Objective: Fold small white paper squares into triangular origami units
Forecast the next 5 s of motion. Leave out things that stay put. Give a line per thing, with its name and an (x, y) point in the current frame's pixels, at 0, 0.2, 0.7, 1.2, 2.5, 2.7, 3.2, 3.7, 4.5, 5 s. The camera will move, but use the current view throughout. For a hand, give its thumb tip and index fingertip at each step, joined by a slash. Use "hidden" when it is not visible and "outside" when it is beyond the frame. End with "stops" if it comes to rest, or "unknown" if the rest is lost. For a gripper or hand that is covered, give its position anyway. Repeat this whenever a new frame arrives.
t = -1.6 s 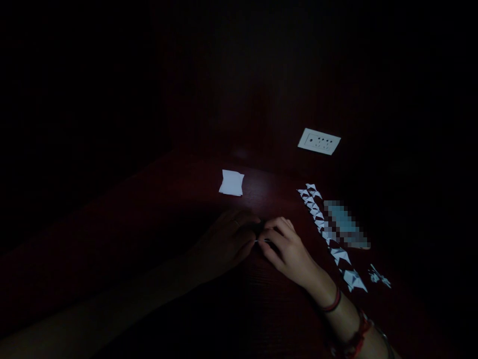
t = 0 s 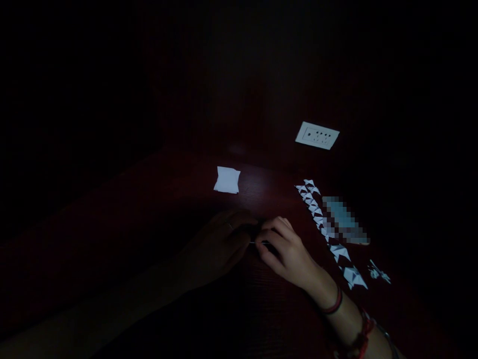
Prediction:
right hand: (262, 246)/(257, 246) (267, 245)/(264, 247) (264, 247)/(259, 244) (268, 246)/(263, 246) (275, 241)/(271, 237) (275, 240)/(273, 243) (276, 238)/(276, 241) (269, 241)/(263, 240) (270, 240)/(266, 244) (269, 243)/(260, 242)

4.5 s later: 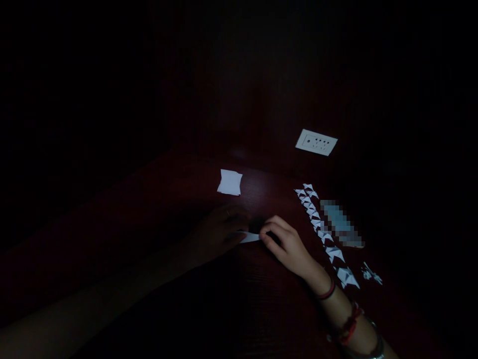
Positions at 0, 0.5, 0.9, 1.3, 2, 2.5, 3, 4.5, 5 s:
white paper folded into a triangle: (252, 237) (252, 235) (252, 239) (254, 239) (254, 234) (253, 237) (254, 230) (255, 251) (255, 251)
left hand: (244, 232)/(250, 232) (246, 235)/(250, 234) (246, 233)/(250, 236) (248, 235)/(253, 238) (246, 233)/(253, 233) (246, 234)/(250, 236) (237, 228)/(239, 232) (246, 251)/(254, 245) (246, 252)/(252, 245)

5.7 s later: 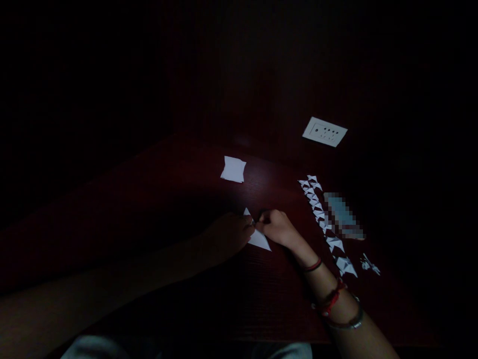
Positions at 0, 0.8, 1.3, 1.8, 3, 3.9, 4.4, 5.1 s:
white paper folded into a triangle: (257, 236) (255, 235) (256, 236) (257, 236) (256, 234) (255, 232) (253, 228) (251, 226)
left hand: (248, 235)/(252, 231) (247, 234)/(252, 229) (248, 234)/(253, 231) (246, 236)/(252, 232) (244, 236)/(256, 230) (253, 255)/(259, 231) (254, 260)/(258, 233) (253, 259)/(258, 229)
right hand: (257, 224)/(258, 228) (264, 227)/(262, 230) (262, 229)/(259, 231) (259, 228)/(259, 231) (265, 230)/(265, 235) (267, 230)/(267, 235) (264, 231)/(265, 235) (267, 234)/(269, 236)

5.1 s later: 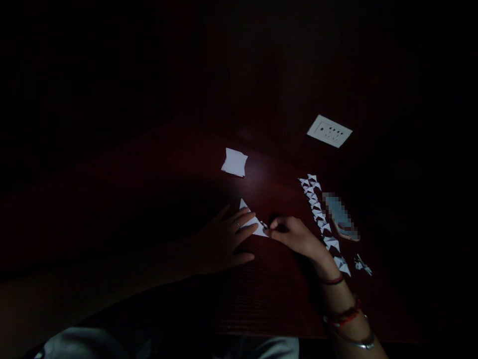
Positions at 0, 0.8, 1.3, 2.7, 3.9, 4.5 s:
white paper folded into a triangle: (252, 222) (253, 223) (256, 223) (252, 206) (246, 218) (247, 214)
thin white paper scrap: (264, 225) (275, 222) (277, 216) hidden hidden hidden
left hand: (253, 256)/(259, 226) (252, 255)/(263, 235) (253, 254)/(268, 223) (343, 231)/(344, 228) (234, 228)/(244, 215) (233, 209)/(241, 209)
right hand: (268, 232)/(270, 234) (281, 231)/(279, 234) (283, 224)/(279, 226) (362, 245)/(359, 249) (268, 223)/(262, 218) (253, 225)/(250, 215)

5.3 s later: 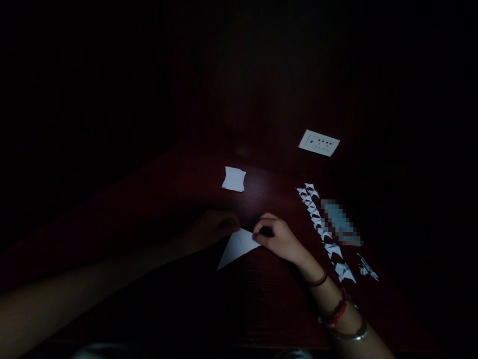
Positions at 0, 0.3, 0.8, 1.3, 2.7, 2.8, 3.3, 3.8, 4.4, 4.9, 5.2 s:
white paper folded into a triangle: (239, 245) (241, 249) (240, 245) (239, 242) (245, 244) (245, 247) (246, 251) (247, 251) (248, 251) (247, 250) (245, 247)
left hand: (239, 225)/(239, 228) (241, 229)/(241, 232) (239, 226)/(240, 231) (234, 222)/(234, 227) (240, 229)/(241, 233) (241, 231)/(242, 234) (239, 235)/(242, 238) (241, 234)/(243, 237) (242, 235)/(244, 238) (243, 235)/(244, 237) (243, 229)/(245, 231)
right hand: (256, 234)/(254, 236) (252, 234)/(248, 236) (257, 233)/(255, 237) (263, 226)/(262, 229) (251, 229)/(247, 230) (252, 230)/(249, 233) (254, 224)/(251, 231) (252, 232)/(252, 237) (253, 231)/(253, 236) (251, 231)/(248, 235) (250, 229)/(247, 233)

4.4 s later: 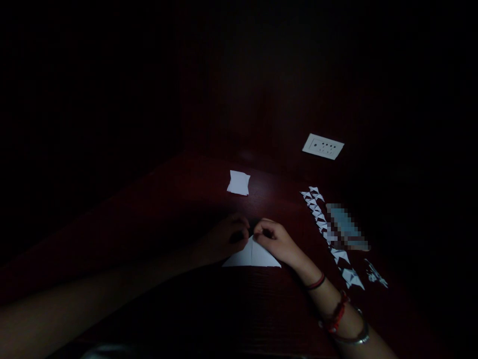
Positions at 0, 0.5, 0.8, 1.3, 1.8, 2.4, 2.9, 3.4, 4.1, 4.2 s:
white paper folded into a triangle: (252, 255) (251, 254) (250, 251) (253, 247) (269, 227) (256, 242) (247, 242) (249, 246) stops
left hand: (247, 239)/(248, 242) (247, 239)/(248, 241) (248, 233)/(249, 235) (246, 234)/(248, 237) (235, 223)/(234, 227) (247, 253)/(253, 240) (242, 246)/(247, 238) (239, 245)/(251, 251) (233, 240)/(249, 250) (233, 241)/(248, 249)
right hand: (257, 235)/(258, 241) (255, 235)/(253, 239) (254, 233)/(252, 237) (258, 232)/(254, 235) (280, 214)/(279, 220) (265, 231)/(268, 236) (266, 227)/(263, 222) (271, 220)/(268, 214) (266, 237)/(261, 223) (263, 240)/(259, 224)

